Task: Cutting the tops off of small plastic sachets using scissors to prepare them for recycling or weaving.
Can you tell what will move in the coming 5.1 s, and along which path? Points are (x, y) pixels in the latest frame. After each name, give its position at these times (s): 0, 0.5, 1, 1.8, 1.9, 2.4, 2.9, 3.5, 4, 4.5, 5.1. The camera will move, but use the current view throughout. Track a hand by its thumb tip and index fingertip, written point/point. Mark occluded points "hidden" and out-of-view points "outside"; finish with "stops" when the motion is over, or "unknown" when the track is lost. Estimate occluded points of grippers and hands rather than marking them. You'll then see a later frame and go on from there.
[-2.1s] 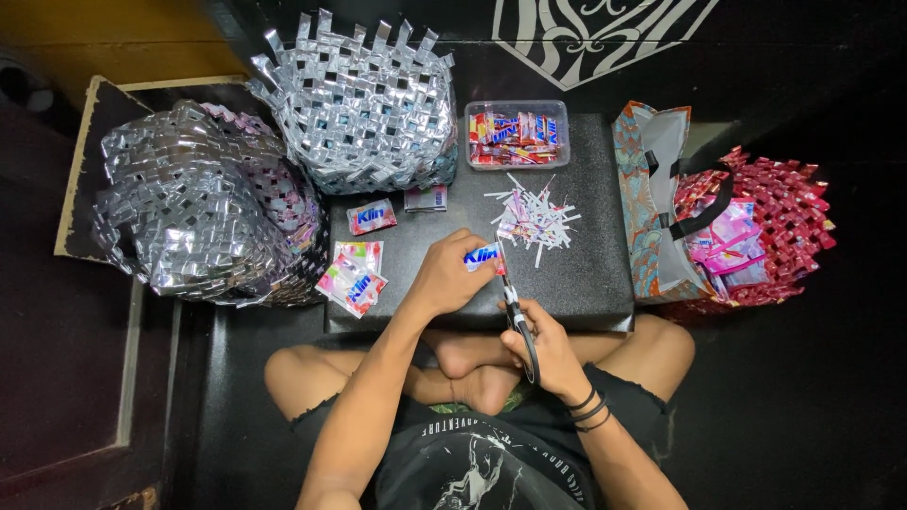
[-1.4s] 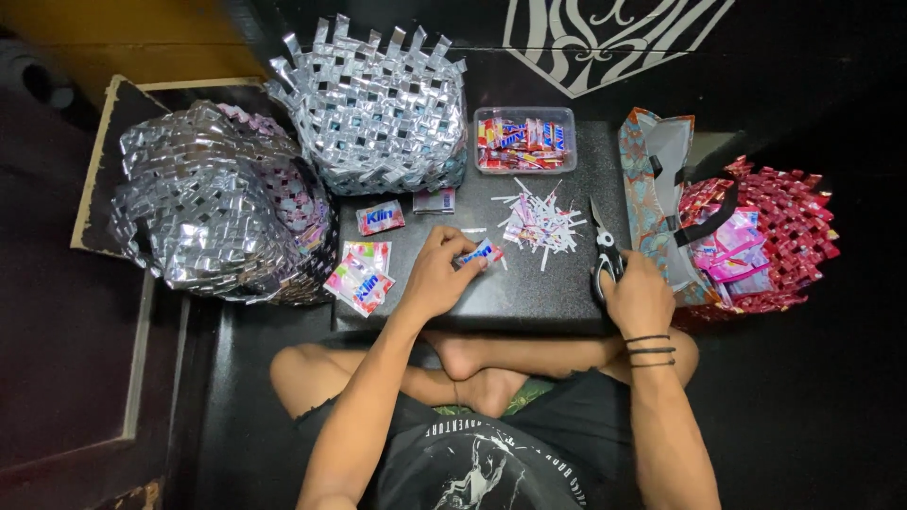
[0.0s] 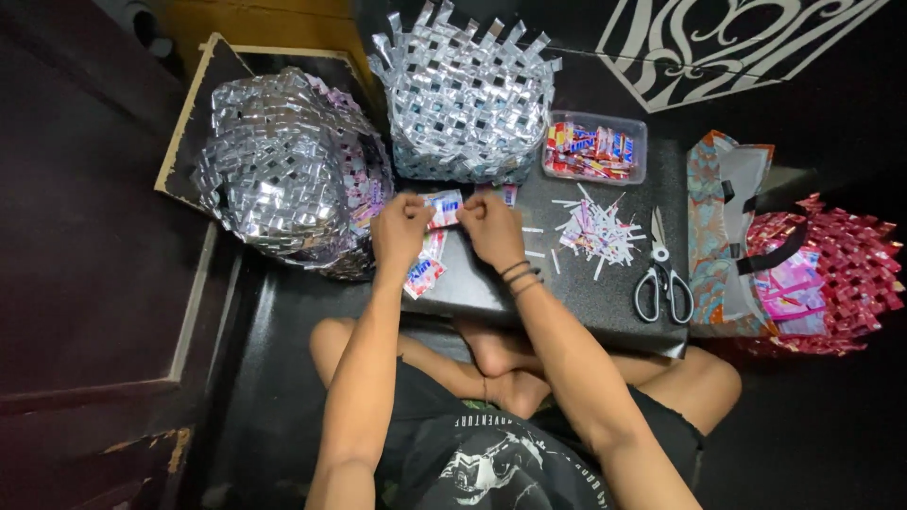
pink and white Klin sachet: (422, 275) (422, 275) (422, 275) (422, 275) (422, 275) (421, 273) (428, 264) (528, 264) (572, 235) (567, 242) (582, 225)
left hand: (431, 211)/(423, 206) (426, 203)/(414, 195) (437, 226)/(421, 193) (434, 242)/(422, 225) (437, 253)/(422, 239) (438, 284)/(404, 254) (437, 278)/(400, 244) (518, 252)/(512, 249) (522, 242)/(515, 247) (559, 244)/(533, 213) (518, 252)/(515, 226)
right hand: (461, 213)/(469, 210) (453, 207)/(460, 204) (458, 216)/(460, 204) (475, 290)/(487, 249) (483, 306)/(502, 258) (515, 270)/(533, 232) (579, 262)/(577, 244) (537, 265)/(534, 262) (594, 250)/(591, 247) (601, 265)/(593, 245) (602, 256)/(613, 244)

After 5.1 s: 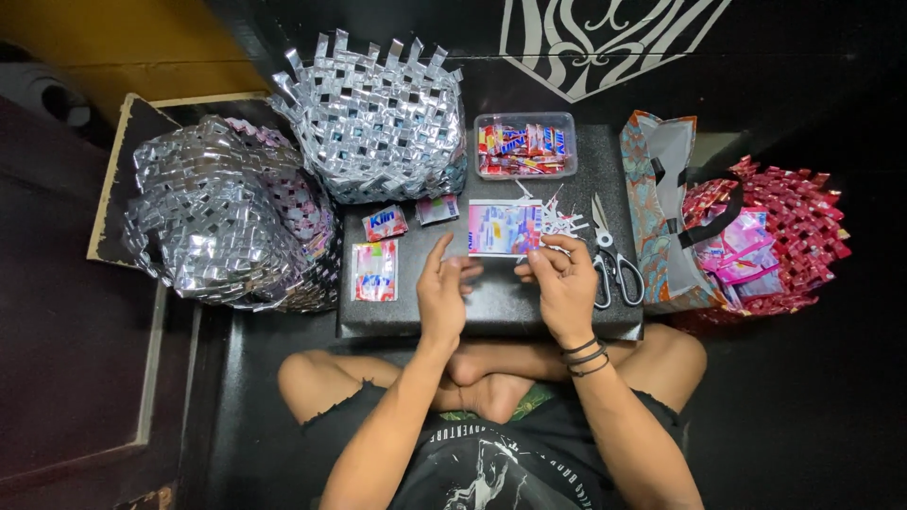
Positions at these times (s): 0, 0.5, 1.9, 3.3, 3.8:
black and white scissors: (607, 249) (607, 249) (606, 246) (524, 311) (521, 309)
pink and white Klin sachet: (505, 228) (495, 236) (485, 233) (473, 233) (470, 234)
left hand: (454, 263)/(449, 237) (507, 252)/(502, 258) (506, 250)/(500, 258) (503, 253)/(481, 244) (501, 254)/(479, 245)
right hand: (534, 254)/(545, 240) (526, 263)/(533, 247) (603, 273)/(611, 251) (507, 352)/(510, 303) (503, 349)/(507, 302)

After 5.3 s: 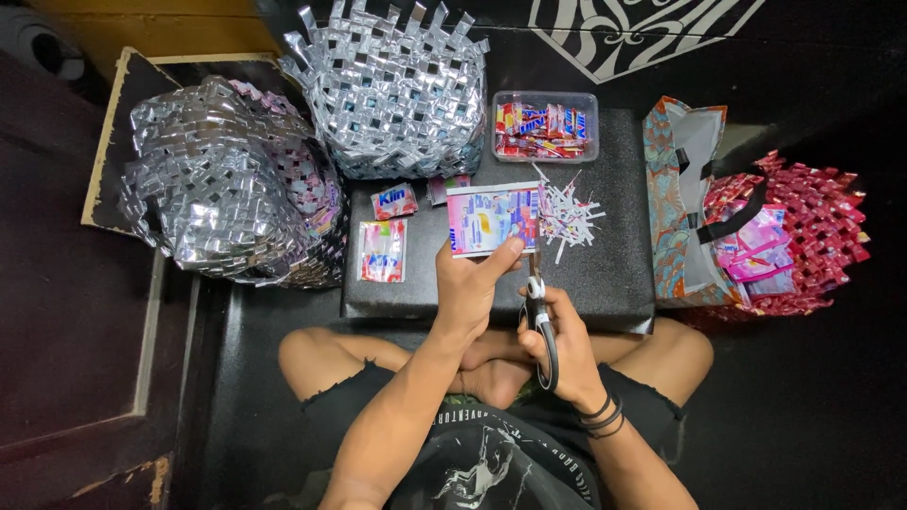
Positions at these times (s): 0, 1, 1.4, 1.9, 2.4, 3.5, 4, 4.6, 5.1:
black and white scissors: (537, 297) (538, 298) (545, 296) (544, 295) (549, 293) (562, 289) (567, 276) (586, 250) (601, 245)
pink and white Klin sachet: (493, 218) (496, 221) (504, 226) (505, 227) (511, 230) (525, 235) (528, 230) (530, 265) (531, 270)
left hand: (526, 242)/(502, 231) (528, 243)/(504, 232) (535, 248)/(511, 234) (536, 248)/(512, 235) (540, 252)/(518, 236) (556, 260)/(531, 238) (555, 249)/(534, 234) (524, 287)/(517, 280) (513, 258)/(510, 261)
right hand: (518, 332)/(523, 292) (519, 329)/(525, 294) (526, 324)/(535, 290) (525, 324)/(536, 291) (527, 322)/(539, 290) (535, 315)/(548, 286) (547, 295)/(557, 278) (556, 275)/(576, 246) (560, 270)/(580, 242)

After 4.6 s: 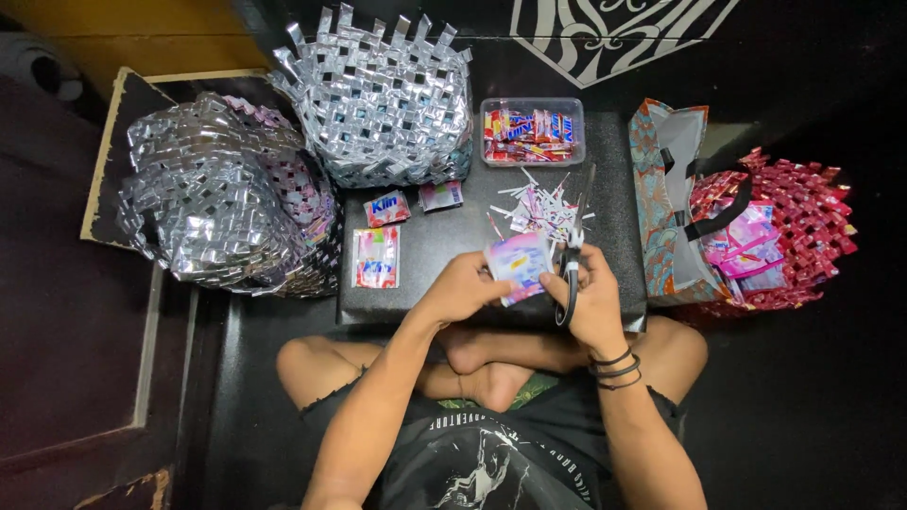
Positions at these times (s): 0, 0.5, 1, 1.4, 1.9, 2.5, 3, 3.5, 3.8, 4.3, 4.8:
black and white scissors: (574, 249) (587, 244) (602, 232) (604, 243) (614, 247) stops
pink and white Klin sachet: (520, 266) (520, 271) (515, 255) (507, 245) (508, 243) (521, 257) (526, 265) (527, 249) (523, 253) stops
left hand: (514, 288)/(508, 282) (503, 259)/(499, 263) (501, 258)/(497, 258) (490, 247)/(492, 248) (487, 248)/(491, 249) (504, 261)/(499, 248) (509, 284)/(517, 267) (505, 255)/(503, 267) (501, 254)/(496, 269) (496, 258)/(490, 273) (498, 262)/(493, 279)
right hand: (546, 276)/(566, 247) (549, 270)/(568, 242) (566, 258)/(584, 234) (586, 269)/(614, 250) (607, 272)/(636, 267) (546, 276)/(539, 253) (550, 280)/(544, 267) (550, 252)/(549, 266) (550, 256)/(551, 268) stops

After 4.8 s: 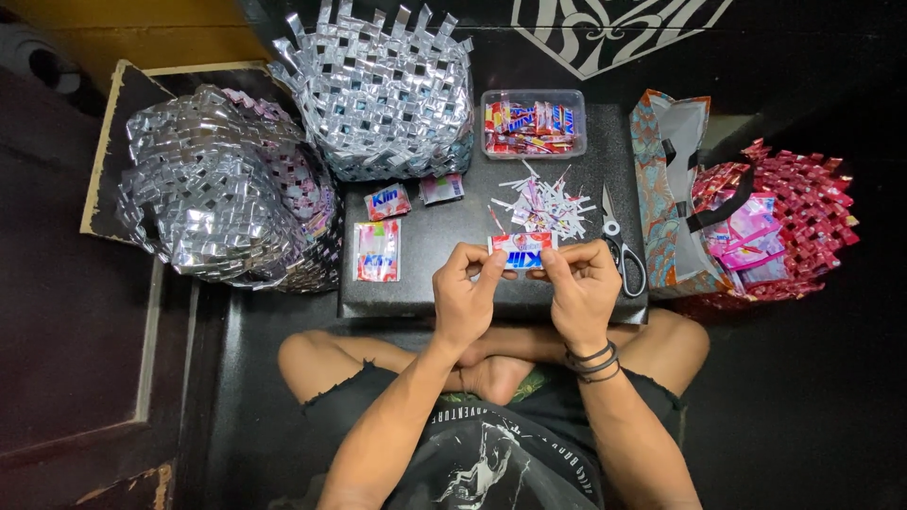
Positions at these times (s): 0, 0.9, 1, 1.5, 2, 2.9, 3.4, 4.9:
pink and white Klin sachet: (523, 251) (519, 266) (518, 271) (518, 272) (519, 277) (514, 274) (518, 280) (510, 278)
left hand: (499, 254)/(494, 271) (537, 259)/(532, 235) (532, 258)/(531, 242) (529, 257)/(532, 244) (530, 260)/(535, 246) (521, 258)/(521, 248) (525, 262)/(525, 251) (506, 254)/(506, 246)
right hand: (549, 249)/(559, 261) (537, 266)/(554, 279) (540, 268)/(557, 278) (537, 263)/(554, 272) (541, 261)/(554, 270) (536, 263)/(548, 253) (542, 260)/(539, 259) (525, 267)/(528, 262)

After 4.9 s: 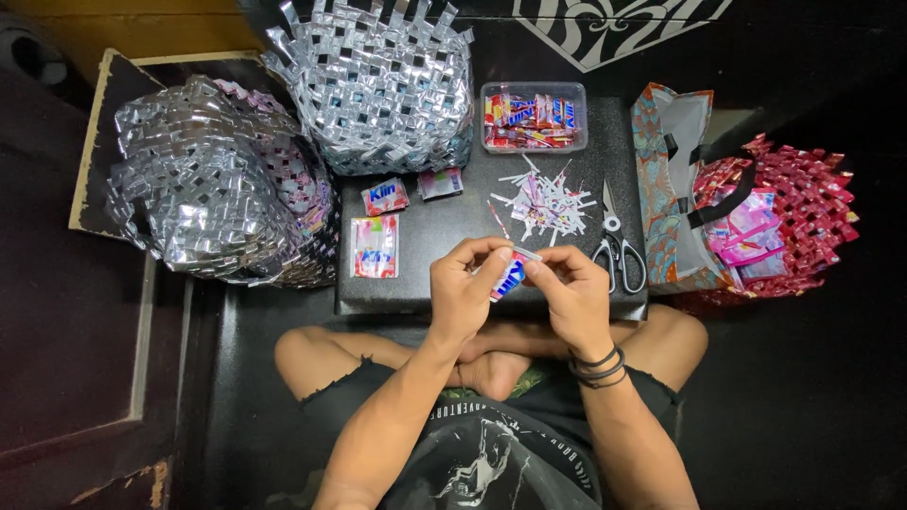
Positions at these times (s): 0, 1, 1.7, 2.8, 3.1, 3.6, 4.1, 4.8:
pink and white Klin sachet: (510, 275) (513, 275) (514, 273) (512, 281) (513, 283) (509, 276) (505, 264) (506, 251)
left hand: (507, 250)/(507, 242) (509, 253)/(508, 246) (516, 248)/(514, 244) (512, 247)/(514, 248) (515, 248)/(517, 250) (506, 238)/(506, 241) (490, 229)/(494, 232) (476, 231)/(479, 232)
right hand: (525, 263)/(529, 258) (540, 253)/(536, 262) (536, 251)/(531, 258) (520, 260)/(521, 263) (520, 261)/(519, 264) (522, 265)/(525, 271) (531, 262)/(526, 252) (531, 251)/(539, 229)

